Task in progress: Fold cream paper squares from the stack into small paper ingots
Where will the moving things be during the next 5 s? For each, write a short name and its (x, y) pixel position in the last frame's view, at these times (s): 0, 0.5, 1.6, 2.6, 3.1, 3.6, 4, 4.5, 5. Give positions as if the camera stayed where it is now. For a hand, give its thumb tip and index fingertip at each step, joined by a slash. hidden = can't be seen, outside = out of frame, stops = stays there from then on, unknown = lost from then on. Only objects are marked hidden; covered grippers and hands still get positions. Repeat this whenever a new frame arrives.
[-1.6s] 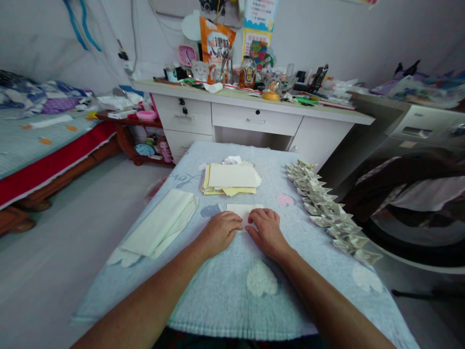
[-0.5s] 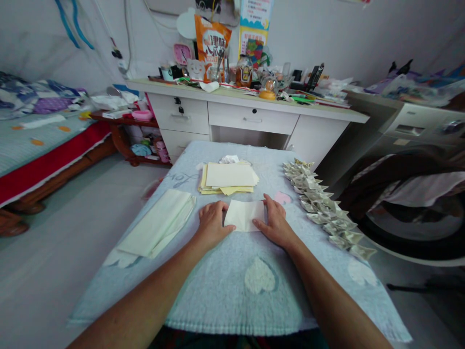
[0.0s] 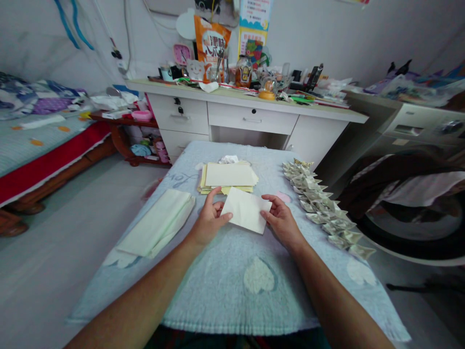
left hand: (233, 215)/(223, 190) (235, 212)/(232, 202) (232, 222)/(241, 213) (230, 233)/(236, 225) (234, 231)/(235, 232) (232, 228)/(234, 228) (231, 226)/(233, 227) (231, 224)/(234, 226) (233, 228)/(234, 226)
right hand: (262, 212)/(264, 199) (256, 214)/(257, 203) (254, 228)/(248, 215) (257, 235)/(249, 234) (248, 231)/(249, 235) (249, 227)/(253, 231) stops

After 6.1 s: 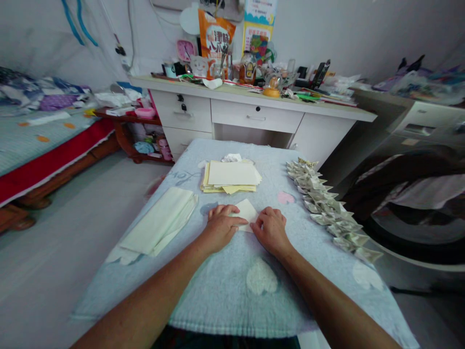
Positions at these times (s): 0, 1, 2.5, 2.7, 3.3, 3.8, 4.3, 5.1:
cream paper square: (245, 213) (246, 214) (248, 217) (251, 212) (243, 212) (241, 228) (238, 231) (238, 233)
left hand: (236, 228)/(248, 224) (237, 227)/(248, 224) (236, 227)/(231, 192) (238, 221)/(226, 191) (231, 206)/(230, 206) (237, 213)/(236, 208) (233, 221)/(234, 213) (234, 222)/(240, 214)
right hand: (253, 224)/(257, 229) (243, 226)/(253, 205) (254, 217)/(253, 205) (254, 211)/(254, 208) (251, 215)/(249, 208) (250, 214)/(254, 213) (249, 221)/(244, 220) (244, 227)/(237, 226)

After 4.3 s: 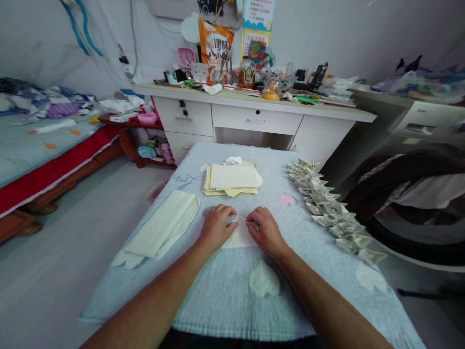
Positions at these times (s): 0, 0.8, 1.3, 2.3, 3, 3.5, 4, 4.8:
left hand: (235, 224)/(236, 216) (236, 225)/(242, 216) (235, 224)/(241, 217) (237, 224)/(242, 217) (237, 226)/(242, 216) (237, 226)/(242, 218) (236, 226)/(242, 219) (232, 232)/(236, 228)
right hand: (250, 224)/(245, 222) (246, 229)/(239, 229) (246, 232)/(240, 232) (247, 239)/(241, 233) (248, 241)/(238, 230) (251, 244)/(242, 233) (265, 259)/(254, 245) (242, 253)/(241, 236)

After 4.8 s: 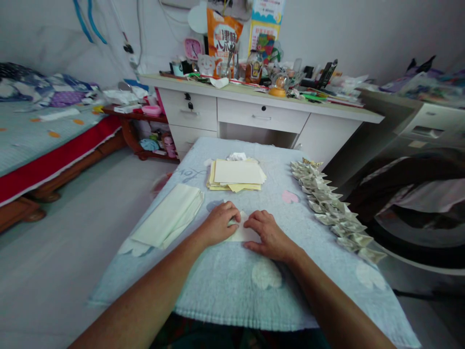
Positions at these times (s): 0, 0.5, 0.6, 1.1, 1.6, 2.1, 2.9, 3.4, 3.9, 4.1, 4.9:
left hand: (236, 226)/(240, 223) (239, 248)/(242, 229) (239, 247)/(242, 229) (237, 246)/(243, 229) (233, 242)/(242, 229) (236, 244)/(242, 228) (237, 233)/(242, 233) (238, 227)/(235, 231) (235, 226)/(228, 230) (235, 226)/(227, 229) (230, 225)/(231, 224)
right hand: (244, 246)/(245, 230) (244, 240)/(242, 228) (245, 239)/(242, 229) (246, 237)/(244, 229) (247, 242)/(244, 229) (243, 239)/(244, 229) (249, 231)/(246, 234) (251, 227)/(252, 229) (255, 225)/(258, 229) (255, 226)/(259, 229) (256, 225)/(255, 222)

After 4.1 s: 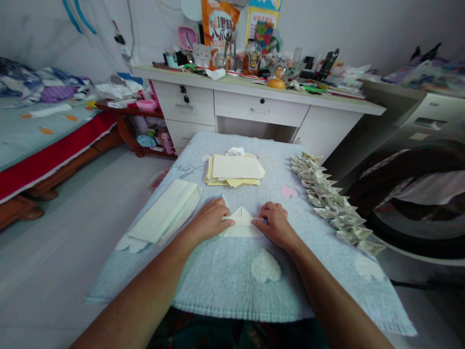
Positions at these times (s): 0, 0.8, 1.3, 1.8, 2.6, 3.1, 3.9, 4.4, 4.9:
cream paper square: (242, 223) (242, 224) (239, 224) (235, 224) (239, 223) (242, 224) (245, 217) (250, 203) (269, 201)
left hand: (234, 222)/(226, 225) (228, 221)/(230, 219) (234, 222)/(232, 225) (222, 222)/(223, 221) (230, 225)/(228, 220) (229, 224)/(228, 217) (234, 219)/(237, 215) (248, 215)/(248, 206) (246, 222)/(247, 196)
right hand: (254, 221)/(259, 224) (255, 220)/(254, 217) (240, 220)/(247, 222) (237, 222)/(246, 221) (245, 223)/(256, 217) (266, 223)/(271, 213) (257, 217)/(258, 215) (256, 216)/(254, 206) (267, 205)/(263, 198)

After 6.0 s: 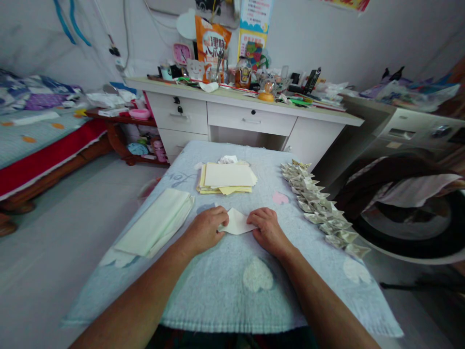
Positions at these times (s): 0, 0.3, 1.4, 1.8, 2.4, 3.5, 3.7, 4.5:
left hand: (221, 232)/(227, 229) (226, 233)/(230, 233) (225, 222)/(220, 226) (222, 222)/(217, 227) (219, 224)/(215, 226) (229, 235)/(240, 229) stops
right hand: (258, 230)/(247, 225) (257, 231)/(245, 226) (251, 218)/(253, 222) (251, 218)/(254, 222) (251, 218)/(254, 222) (252, 218)/(255, 221) (255, 217)/(257, 219) (250, 232)/(236, 228)

